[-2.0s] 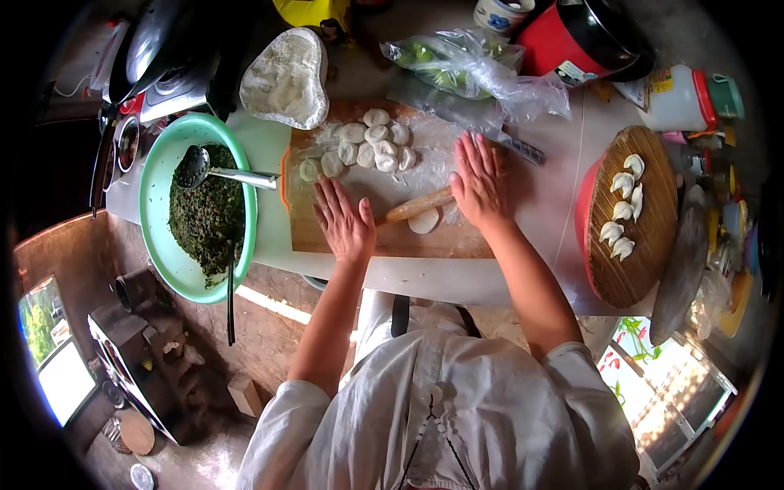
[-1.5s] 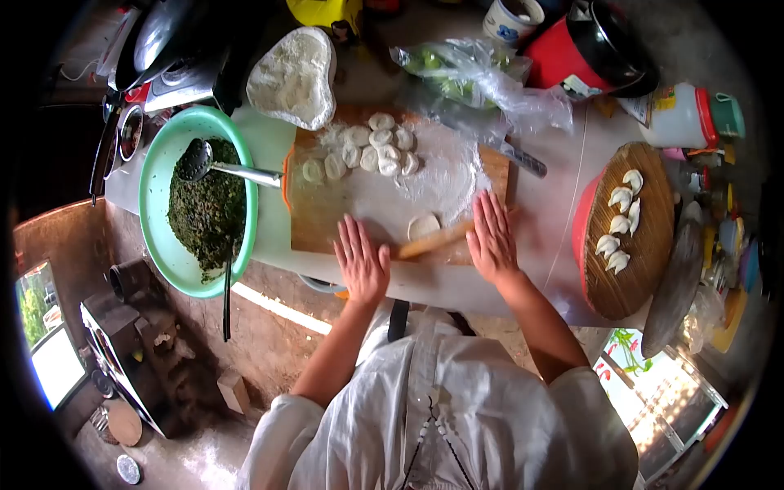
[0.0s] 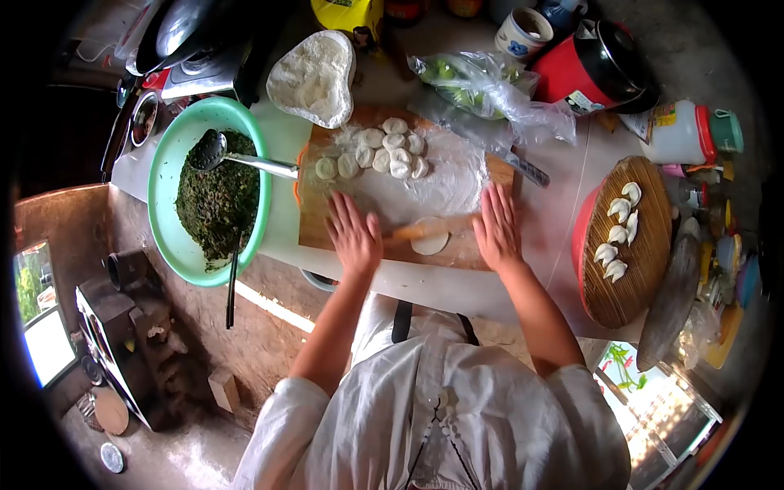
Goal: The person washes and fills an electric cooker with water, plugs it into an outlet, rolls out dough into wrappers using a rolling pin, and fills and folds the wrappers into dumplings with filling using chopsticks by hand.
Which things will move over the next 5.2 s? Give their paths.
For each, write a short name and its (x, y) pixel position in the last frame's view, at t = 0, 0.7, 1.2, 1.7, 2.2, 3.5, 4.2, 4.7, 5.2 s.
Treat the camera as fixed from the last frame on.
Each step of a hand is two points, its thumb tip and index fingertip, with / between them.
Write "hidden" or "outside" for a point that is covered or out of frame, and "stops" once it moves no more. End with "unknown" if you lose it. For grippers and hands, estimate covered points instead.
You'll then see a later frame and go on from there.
wooden rolling pin: (426, 229) (426, 223) (481, 199) (477, 205) (514, 224) (503, 225) (484, 226) (449, 236) (451, 216)
round white dough piece: (429, 236) (429, 236) (433, 226) (385, 210) (336, 195) stops
round white dough piece: (418, 168) (418, 168) (418, 168) (418, 168) hidden (444, 214) (436, 224) stops
left hand: (371, 218)/(343, 198) (367, 210)/(341, 185) (429, 216)/(424, 211) (357, 183)/(356, 173) (442, 162)/(440, 158) (452, 218)/(455, 206) (450, 250)/(437, 201) (418, 221)/(411, 181) (411, 216)/(389, 182)
right hand: (478, 226)/(487, 194) (481, 244)/(481, 223) (500, 257)/(491, 259) (497, 264)/(490, 265) (517, 280)/(509, 275) (511, 284)/(502, 281) (509, 273)/(511, 265) (476, 252)/(492, 225) (481, 214)/(500, 184)

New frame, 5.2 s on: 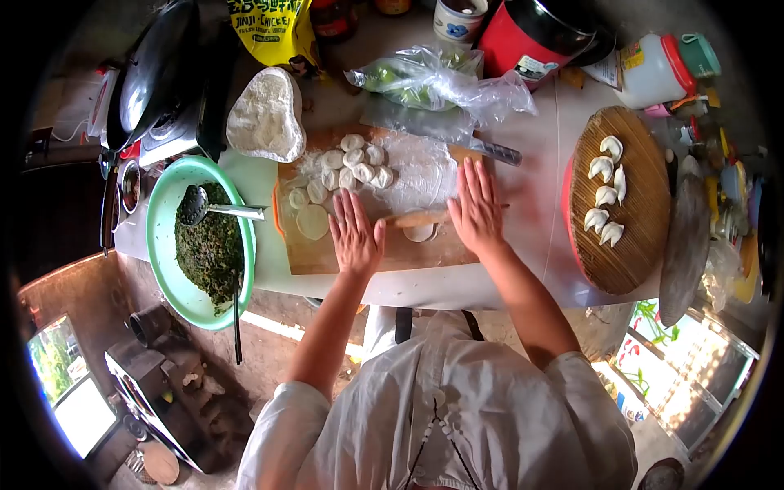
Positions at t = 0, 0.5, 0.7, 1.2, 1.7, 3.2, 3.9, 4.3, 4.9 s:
wooden rolling pin: (423, 218) (430, 230) (414, 210) (423, 229) (415, 222) (409, 239) (452, 184) (460, 203) (484, 202)
round white dough piece: (418, 229) (418, 229) (418, 229) (418, 229) (418, 229) (418, 229) (364, 236) (330, 241) (332, 238)
round white dough piece: (382, 178) (382, 178) (382, 178) (382, 178) (382, 178) (382, 178) (382, 178) (382, 178) (407, 200)
left hand: (384, 226)/(355, 199) (403, 254)/(369, 227) (390, 239)/(355, 216) (392, 254)/(358, 231) (387, 238)/(352, 209) (388, 245)/(370, 212) (430, 253)/(430, 221) (368, 213)/(345, 184) (407, 211)/(405, 189)
right hand: (453, 209)/(465, 174) (461, 207)/(469, 175) (446, 185)/(450, 151) (454, 211)/(458, 177) (456, 224)/(461, 189) (448, 241)/(445, 222) (489, 238)/(489, 223) (493, 255)/(494, 240) (510, 259)/(511, 245)

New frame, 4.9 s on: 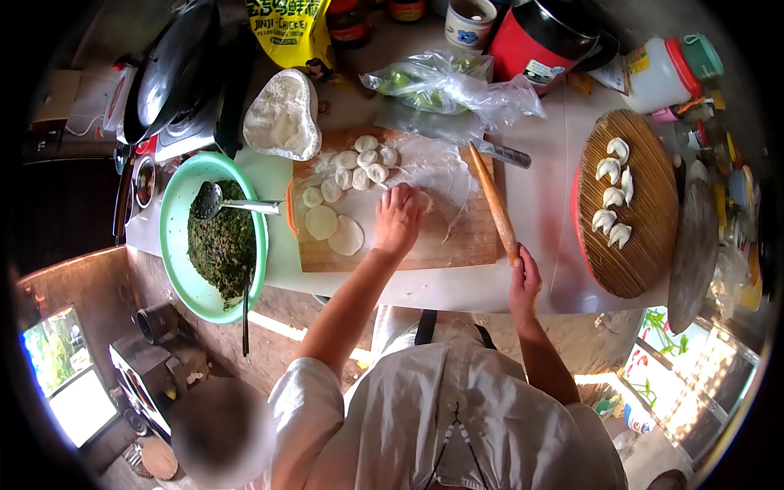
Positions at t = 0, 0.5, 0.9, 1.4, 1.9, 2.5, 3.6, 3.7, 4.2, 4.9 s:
wooden rolling pin: (494, 203) (499, 209) (475, 206) (428, 228) (429, 213) (420, 214) (416, 218) (427, 241) (420, 240) (433, 239)
round white dough piece: (419, 201) (420, 212) (421, 221) (422, 231) stops
left hand: (419, 211)/(417, 189) (442, 197)/(438, 166) (444, 266)/(448, 227) (398, 216)/(382, 183) (389, 205)/(365, 178) (381, 229)/(351, 210) (369, 220)/(338, 202) (377, 234)/(348, 214) (371, 236)/(343, 215) (406, 273)/(400, 244)
right hand: (519, 261)/(520, 247) (521, 266)/(523, 252) (507, 257)/(510, 244) (462, 235)/(463, 214) (465, 205)/(477, 173) (450, 184)/(459, 150) (460, 210)/(467, 176) (468, 228)/(476, 195) (465, 242)/(466, 212) (490, 235)/(491, 217)

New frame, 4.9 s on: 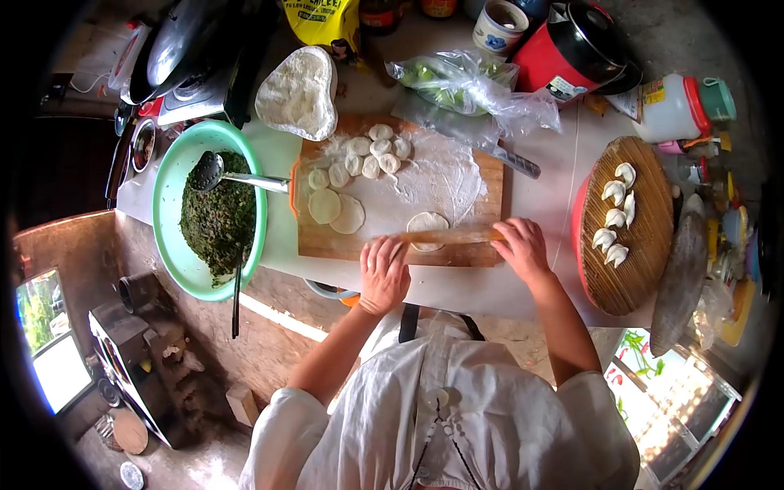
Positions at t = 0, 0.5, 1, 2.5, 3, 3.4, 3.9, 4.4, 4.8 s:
wooden rolling pin: (439, 236) (435, 244) (472, 192) (492, 212) (480, 207) (462, 220) (435, 234) (433, 234) (430, 222)
round white dough piece: (428, 230) (428, 230) (432, 235) (350, 206) stops
left hand: (407, 267)/(406, 238) (411, 258)/(393, 224) (430, 228)/(425, 217) (403, 196)/(403, 175) (442, 255)/(445, 218) (429, 252)/(430, 224) (398, 223)/(376, 193) (396, 238)/(369, 212) (390, 232)/(361, 208)
right hand: (494, 239)/(498, 221) (471, 244)/(472, 227) (501, 246)/(508, 238) (509, 271)/(514, 263) (505, 264)/(509, 257) (500, 267)/(508, 258) (473, 231)/(480, 202) (475, 219)/(485, 188) (470, 196)/(480, 165)

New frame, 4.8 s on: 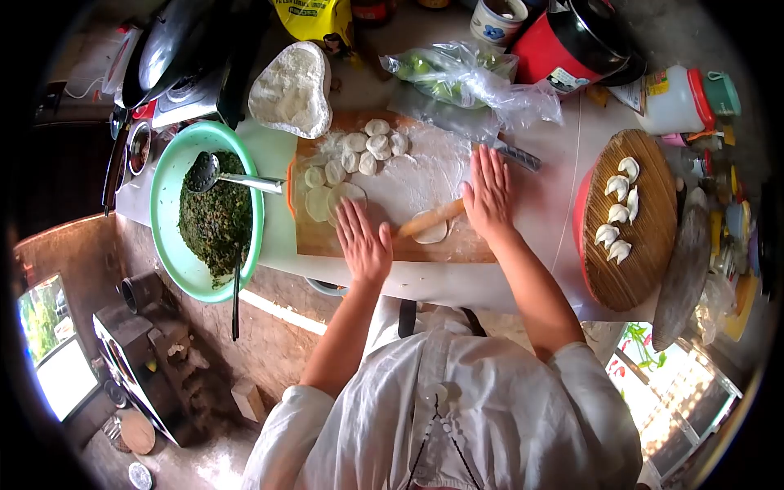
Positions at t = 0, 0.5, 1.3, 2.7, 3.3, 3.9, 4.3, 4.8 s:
wooden rolling pin: (429, 219) (434, 239) (427, 239) (412, 209) (471, 202) (501, 221) (508, 224) (496, 224)
round white dough piece: (429, 227) (429, 227) (429, 227) (426, 217) (353, 194) stops
left hand: (388, 230)/(358, 206) (390, 237)/(360, 213) (381, 248)/(349, 231) (403, 221)/(408, 210) (377, 219)/(375, 210) (452, 196)/(455, 184) (448, 195)/(455, 178) (452, 218)/(460, 196)
right hand: (469, 192)/(480, 160) (475, 213)/(487, 182) (467, 206)/(477, 175) (474, 247)/(481, 234) (496, 258)/(510, 249) (507, 278)/(521, 273) (513, 286)/(526, 281) (507, 285)/(520, 281)

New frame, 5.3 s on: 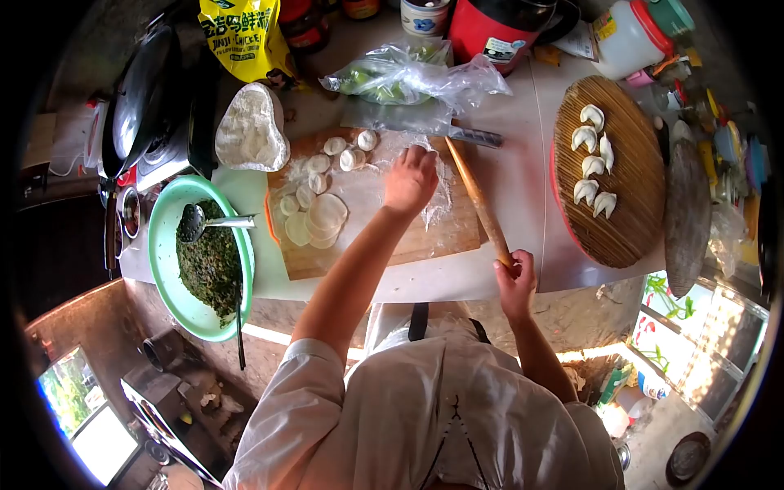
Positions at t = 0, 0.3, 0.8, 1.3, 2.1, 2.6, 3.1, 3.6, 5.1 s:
wooden rolling pin: (479, 203) (482, 203) (461, 203) (424, 228) (413, 208) (416, 227) (414, 205) (411, 182) (424, 201)
round white dough piece: (415, 157) (425, 207) (419, 213) (413, 219) stops
left hand: (431, 172)/(434, 158) (435, 223)/(441, 205) (436, 249)/(427, 209) (379, 222)/(359, 190) (377, 210)/(351, 183) (382, 240)/(352, 216) (379, 231)/(346, 210) (401, 230)/(364, 201) (391, 222)/(385, 195)
right hand: (497, 263)/(510, 257) (498, 265)/(511, 259) (488, 259)/(501, 251) (466, 238)/(467, 222) (456, 195)/(466, 162) (460, 205)/(470, 172) (453, 180)/(459, 148) (467, 202)/(470, 187) (470, 216)/(479, 212)

